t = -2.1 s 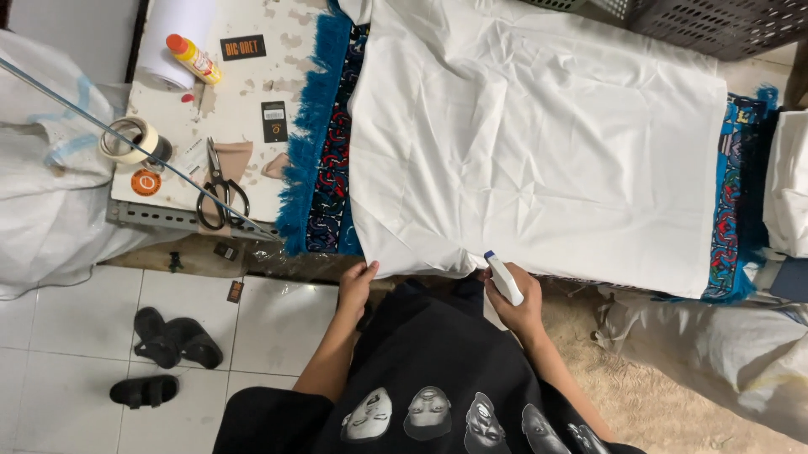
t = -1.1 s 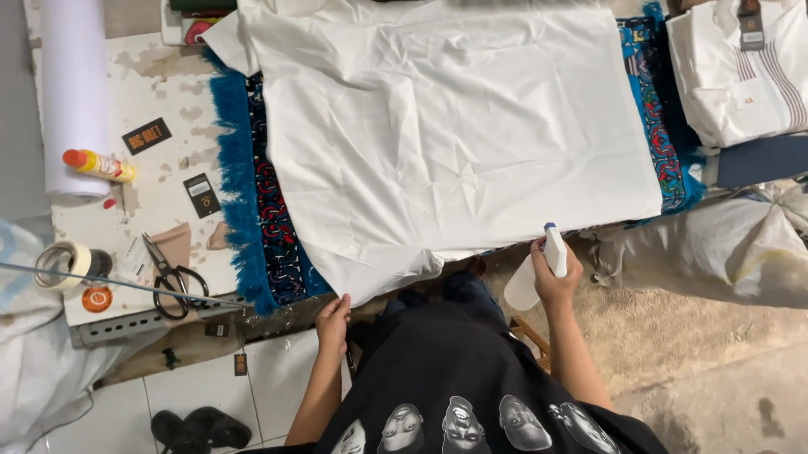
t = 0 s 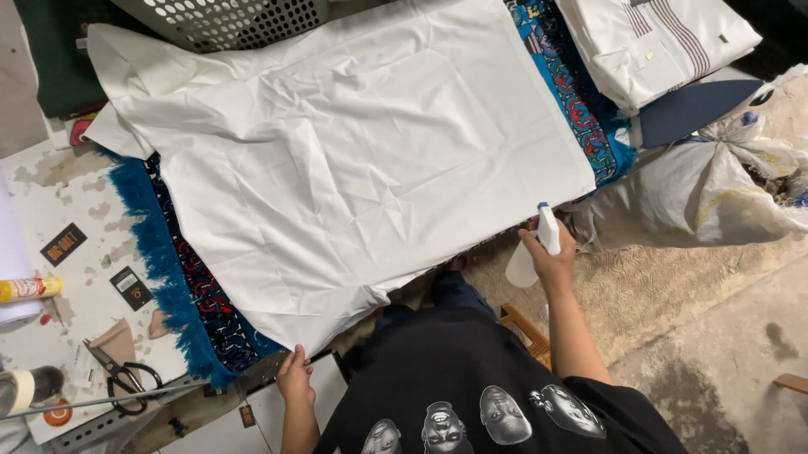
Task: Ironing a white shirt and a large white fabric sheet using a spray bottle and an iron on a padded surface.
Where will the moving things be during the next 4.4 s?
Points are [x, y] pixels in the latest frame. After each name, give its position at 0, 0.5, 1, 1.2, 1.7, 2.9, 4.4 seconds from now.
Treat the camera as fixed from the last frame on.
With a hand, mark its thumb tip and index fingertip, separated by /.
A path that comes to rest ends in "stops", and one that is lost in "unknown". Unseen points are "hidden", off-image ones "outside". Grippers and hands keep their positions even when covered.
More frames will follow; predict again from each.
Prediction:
white spray bottle: [533, 251] [454, 260] [402, 306] [452, 306] [512, 302] [460, 301] [588, 48]
left hand: [300, 343]/[298, 346] [303, 346]/[303, 352] [304, 342]/[304, 347] [303, 343]/[304, 347] [303, 342]/[305, 345] [305, 343]/[307, 347] [337, 377]/[344, 371]
right hand: [521, 233]/[529, 230] [433, 257]/[433, 246] [378, 316]/[376, 303] [432, 303]/[434, 291] [514, 283]/[515, 279] [442, 284]/[448, 281] [581, 40]/[640, 16]

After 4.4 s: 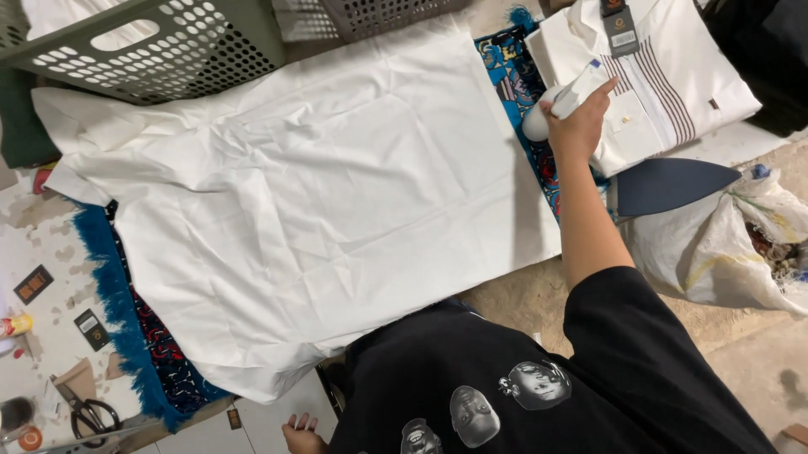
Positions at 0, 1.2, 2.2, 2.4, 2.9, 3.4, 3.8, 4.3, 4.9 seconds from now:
iron with orange handle: [669, 187] [601, 247] [385, 257] [338, 281] [388, 245] [313, 280] [306, 285] [305, 290] [361, 252]
left hand: [280, 424]/[293, 414] [352, 338]/[337, 314] [302, 319]/[275, 299] [301, 324]/[271, 304] [290, 308]/[267, 293] [280, 279]/[270, 255] [268, 276]/[260, 255] [267, 275]/[260, 256] [276, 278]/[259, 256]
right hand: [547, 99]/[612, 79] [607, 236]/[625, 234] [367, 260]/[378, 237] [318, 291]/[327, 264] [366, 245]/[383, 225] [291, 287]/[305, 259] [280, 296]/[295, 268] [277, 298]/[294, 271] [334, 252]/[351, 228]

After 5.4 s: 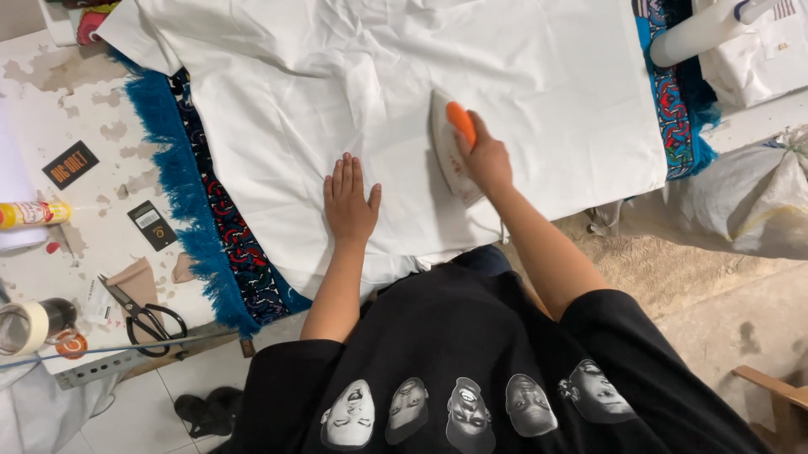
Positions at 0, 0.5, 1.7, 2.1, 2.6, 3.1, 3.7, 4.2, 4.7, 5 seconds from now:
iron with orange handle: [456, 144] [424, 199] [597, 160] [618, 120] [589, 115] [574, 181] [641, 164] [428, 219] [395, 230] [354, 185]
wrinkled white shirt: [423, 107] [423, 107] [423, 107] [423, 107] [423, 107] [423, 107] [423, 107] [440, 115] [392, 132] [382, 136]
left hand: [378, 185]/[356, 160] [378, 186]/[356, 159] [460, 253]/[456, 217] [459, 255]/[450, 222] [458, 256]/[449, 222] [454, 257]/[449, 224] [352, 294]/[328, 303] [335, 301]/[335, 303] [322, 307]/[320, 311] [286, 259]/[274, 271]
right hand: [453, 136]/[468, 114] [423, 205]/[430, 175] [598, 159]/[608, 137] [620, 111]/[624, 90] [591, 111]/[598, 93] [577, 190]/[580, 164] [645, 159]/[640, 139] [434, 226]/[417, 202] [405, 236]/[388, 215] [356, 188]/[336, 165]

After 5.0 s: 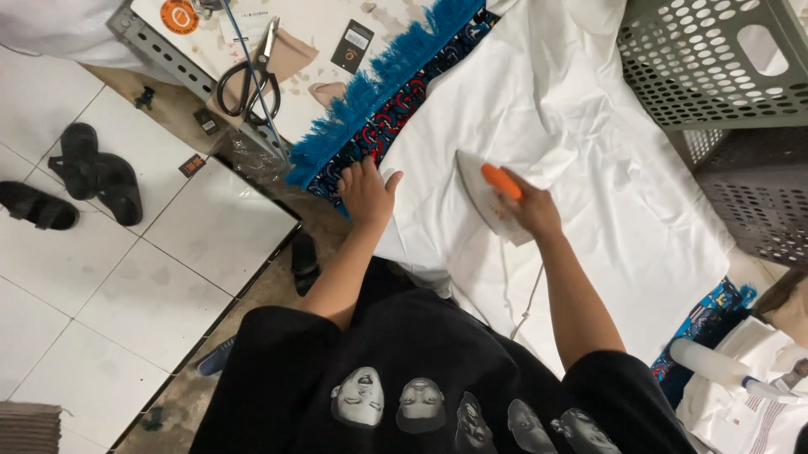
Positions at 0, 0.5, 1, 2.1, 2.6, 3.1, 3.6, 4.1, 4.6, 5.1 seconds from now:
iron with orange handle: [495, 194] [457, 211] [473, 242] [450, 205] [420, 171] [438, 161] [491, 178] [492, 261] [491, 264] [621, 328]
wrinkled white shirt: [555, 195] [543, 186] [541, 179] [533, 182] [527, 176] [527, 175] [532, 168] [534, 179] [539, 200] [556, 219]
left hand: [396, 173]/[373, 168] [382, 166]/[375, 170] [383, 171]/[375, 169] [384, 175]/[372, 173] [369, 201]/[363, 201] [369, 202]/[366, 200] [369, 203]/[364, 202] [367, 204]/[362, 203] [364, 204]/[358, 202] [358, 198]/[351, 195]
right hand: [496, 198]/[502, 171] [465, 221]/[468, 194] [482, 258]/[501, 244] [474, 225]/[475, 214] [436, 192]/[442, 185] [450, 180]/[456, 174] [502, 195]/[507, 188] [505, 286]/[512, 275] [491, 285]/[498, 281] [616, 332]/[619, 333]

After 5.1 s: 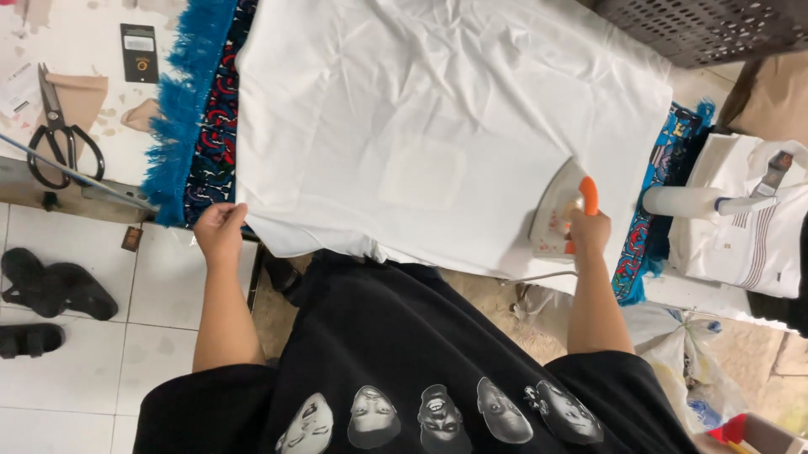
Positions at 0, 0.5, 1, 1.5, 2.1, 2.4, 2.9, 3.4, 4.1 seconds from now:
iron with orange handle: [564, 211] [657, 294] [689, 286] [687, 303] stops
wrinkled white shirt: [442, 132] [443, 136] [421, 137] [439, 141] [454, 149] [449, 143] [452, 145] [478, 140] [473, 84]
left hand: [244, 206]/[238, 206] [253, 212]/[241, 223] [267, 263]/[259, 258] [265, 261]/[256, 261] [271, 243]/[261, 236] [266, 237]/[258, 233] [259, 235]/[252, 244] [254, 187]/[236, 189] [269, 59]/[243, 67]
right hand: [571, 215]/[577, 213] [651, 289]/[650, 297] [663, 290]/[671, 297] [631, 298]/[648, 310] [598, 293]/[596, 309] [599, 294]/[594, 293] [606, 295]/[602, 291] [634, 285]/[645, 269] [646, 170]/[643, 170]

